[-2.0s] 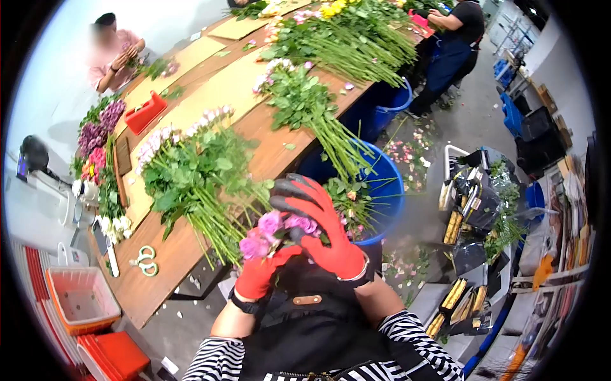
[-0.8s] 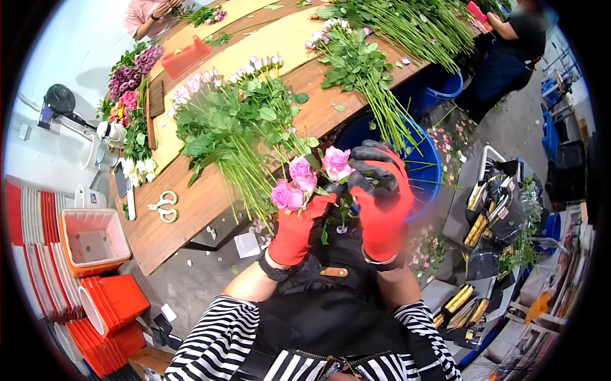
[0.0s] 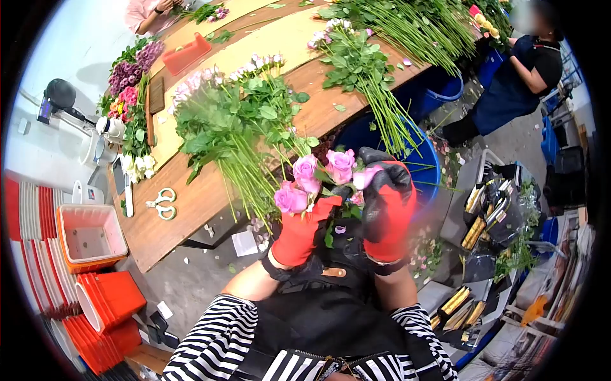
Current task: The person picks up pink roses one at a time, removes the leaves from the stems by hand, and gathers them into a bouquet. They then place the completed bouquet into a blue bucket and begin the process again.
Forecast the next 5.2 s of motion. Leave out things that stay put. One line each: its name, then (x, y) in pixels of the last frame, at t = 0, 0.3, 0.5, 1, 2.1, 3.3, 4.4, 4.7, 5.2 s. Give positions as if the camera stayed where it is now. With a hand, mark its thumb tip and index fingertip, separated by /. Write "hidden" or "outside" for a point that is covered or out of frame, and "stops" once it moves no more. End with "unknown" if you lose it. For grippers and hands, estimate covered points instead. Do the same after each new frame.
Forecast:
bunch of three pink roses: (313, 181) (324, 182) (328, 180) (341, 177) (324, 184) (316, 181) (324, 175) (326, 182) (344, 188)
left hand: (322, 205)/(316, 179) (336, 200)/(330, 164) (339, 200)/(337, 165) (350, 200)/(346, 162) (335, 194)/(332, 177) (333, 204)/(334, 184) (329, 188)/(319, 164) (340, 196)/(329, 165) (344, 214)/(348, 183)
right hand: (375, 181)/(371, 167) (388, 179)/(398, 149) (372, 193)/(381, 168) (345, 194)/(365, 166) (367, 188)/(379, 166) (378, 181)/(373, 169) (371, 187)/(382, 165) (326, 203)/(335, 167) (342, 193)/(357, 166)

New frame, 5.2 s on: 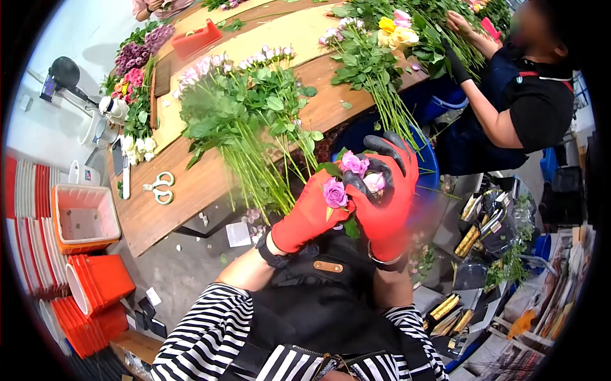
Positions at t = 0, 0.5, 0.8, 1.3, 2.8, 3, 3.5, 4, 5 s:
bunch of three pink roses: (349, 181) (324, 162) (290, 143) (283, 143) hidden hidden hidden hidden hidden
bunch of four pink roses: hidden hidden hidden hidden (278, 99) (279, 106) (285, 97) (295, 80) (317, 152)
left hand: (347, 208)/(353, 177) (333, 183)/(329, 158) (302, 159)/(301, 134) (260, 125)/(249, 99) (258, 171)/(261, 156) (265, 180)/(261, 163) (269, 175)/(273, 164) (263, 147)/(277, 139) (303, 163)/(304, 136)
right hand: (348, 185)/(365, 160) (373, 183)/(407, 142) (331, 203)/(357, 147) (341, 207)/(351, 176) (314, 144)/(332, 122) (290, 152)/(314, 134) (325, 140)/(330, 129) (349, 145)/(350, 132) (364, 214)/(368, 201)

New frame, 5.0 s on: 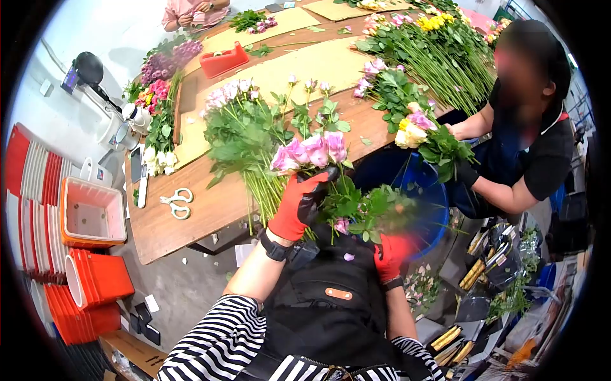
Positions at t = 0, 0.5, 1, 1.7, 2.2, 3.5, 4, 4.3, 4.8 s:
bunch of four pink roses: (339, 189) (347, 197) (367, 207) (356, 215) (353, 215) (356, 211) (359, 219) (361, 217) (359, 222)
left hand: (327, 198)/(330, 174) (341, 217)/(344, 212) (350, 222)/(354, 207) (356, 239)/(366, 230) (357, 243)/(369, 234) (362, 241)/(370, 228) (359, 241)/(365, 231) (362, 235)/(369, 225) (361, 242)/(363, 221)
right hand: (376, 247)/(381, 235) (379, 239)/(395, 219) (400, 233)/(411, 198) (400, 223)/(413, 204) (391, 221)/(403, 214) (417, 230)/(434, 210) (402, 228)/(413, 215) (425, 216)/(436, 197) (410, 220)/(405, 208)

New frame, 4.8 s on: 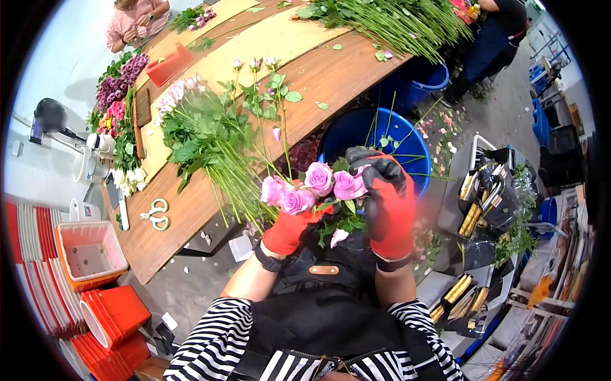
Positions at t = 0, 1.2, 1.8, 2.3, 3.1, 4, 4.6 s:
bunch of four pink roses: (317, 190) (312, 175) (322, 169) (330, 170) (345, 161) (339, 172) (332, 178)
left hand: (329, 211)/(324, 188) (328, 199)/(330, 177) (343, 201)/(330, 166) (350, 190)/(344, 166) (336, 197)/(345, 188) (338, 195)/(333, 170) (338, 193)/(336, 169)
right hand: (366, 178)/(358, 165) (365, 178)/(369, 162) (344, 194)/(362, 163) (338, 188)/(361, 144) (364, 185)/(378, 149) (371, 182)/(373, 144) (361, 182)/(379, 162)

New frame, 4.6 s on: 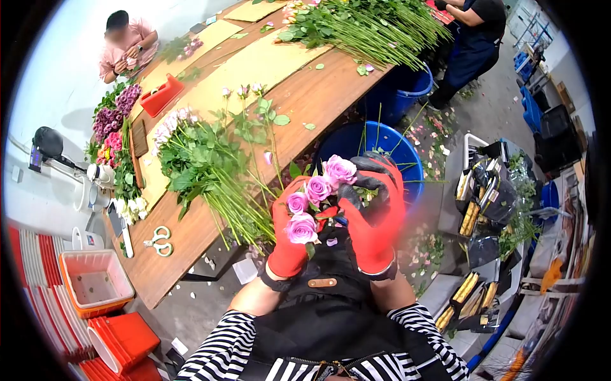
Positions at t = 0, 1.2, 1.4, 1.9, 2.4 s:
bunch of four pink roses: (317, 195) (307, 193) (309, 199) (308, 197) (301, 195)
left hand: (324, 208)/(320, 187) (317, 211)/(316, 195) (312, 199)/(307, 184) (315, 207)/(311, 190) (293, 202)/(306, 186)
right hand: (342, 196)/(357, 177) (371, 178)/(374, 162) (335, 200)/(349, 177) (342, 197)/(352, 182) (373, 178)/(382, 162)

